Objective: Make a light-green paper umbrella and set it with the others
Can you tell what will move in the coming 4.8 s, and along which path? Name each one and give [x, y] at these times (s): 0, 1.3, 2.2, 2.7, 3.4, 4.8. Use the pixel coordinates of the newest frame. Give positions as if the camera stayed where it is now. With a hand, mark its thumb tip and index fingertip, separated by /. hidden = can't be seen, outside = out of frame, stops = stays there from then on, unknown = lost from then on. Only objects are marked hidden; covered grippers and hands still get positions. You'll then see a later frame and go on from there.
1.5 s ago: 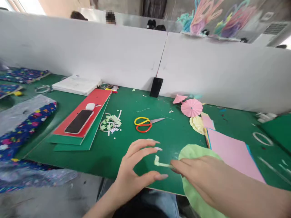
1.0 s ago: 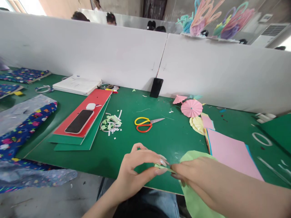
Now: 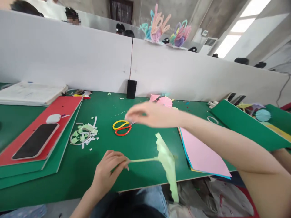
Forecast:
light-green paper umbrella: [165, 161] [140, 129] [133, 150] [133, 150] [131, 160] [131, 172]
left hand: [126, 160]/[128, 166] [131, 153]/[137, 161] [137, 130]/[122, 134] [141, 131]/[125, 134] [142, 145]/[126, 147] [142, 154]/[126, 158]

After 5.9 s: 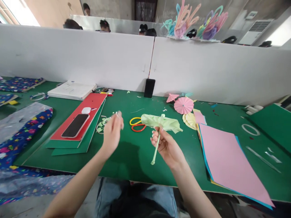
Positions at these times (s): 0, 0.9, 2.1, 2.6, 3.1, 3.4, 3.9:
light-green paper umbrella: [161, 125] [186, 119] [193, 114] [173, 106] [161, 100] [156, 98] [156, 96]
left hand: [122, 116]/[124, 128] [166, 148]/[163, 155] [176, 129]/[174, 132] [173, 130]/[172, 130] [171, 132]/[174, 133] [170, 133]/[173, 135] [171, 133]/[174, 136]
right hand: [159, 128]/[154, 128] [181, 122]/[176, 122] [183, 118]/[179, 117] unknown

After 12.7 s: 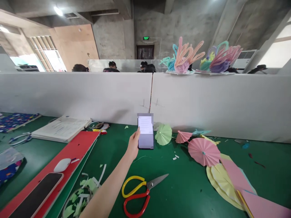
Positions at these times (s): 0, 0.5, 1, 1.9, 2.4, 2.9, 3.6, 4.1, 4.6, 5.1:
black smartphone: [146, 131] [176, 204] outside outside outside [172, 217] [170, 217] [168, 215] [169, 215] outside
left hand: [140, 129]/[144, 129] [155, 186]/[155, 176] [154, 192]/[158, 178] [150, 181]/[163, 176] [147, 181]/[159, 176] [145, 182]/[151, 175] [145, 184]/[151, 172] [143, 187]/[150, 171] [142, 186]/[151, 172] [145, 188]/[155, 175]

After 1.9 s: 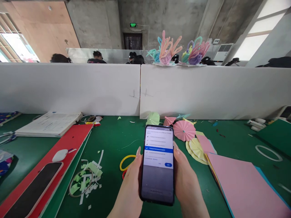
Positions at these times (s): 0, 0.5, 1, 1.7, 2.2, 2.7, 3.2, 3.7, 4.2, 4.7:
left hand: [140, 147]/[151, 146] [138, 148]/[148, 146] [137, 150]/[142, 148] [137, 150]/[142, 145] [136, 151]/[141, 144] [135, 151]/[142, 145] [137, 152]/[144, 145] stops
right hand: [172, 143]/[159, 135] [163, 158]/[155, 140] [165, 153]/[154, 140] [167, 150]/[154, 141] [153, 162]/[151, 142] [163, 145]/[154, 135] [161, 140]/[155, 133] [163, 140]/[154, 136] [168, 136]/[164, 139] [159, 146]/[152, 135]

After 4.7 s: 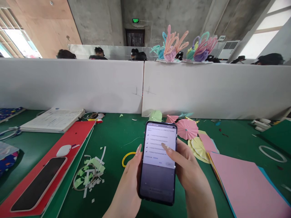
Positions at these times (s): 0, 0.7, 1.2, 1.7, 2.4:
left hand: [140, 148]/[150, 143] [140, 147]/[149, 143] [139, 149]/[145, 144] [136, 147]/[148, 142] [135, 147]/[142, 143]
right hand: [165, 143]/[156, 132] [170, 142]/[156, 137] [162, 139]/[155, 132] [162, 157]/[159, 132] [165, 154]/[158, 133]

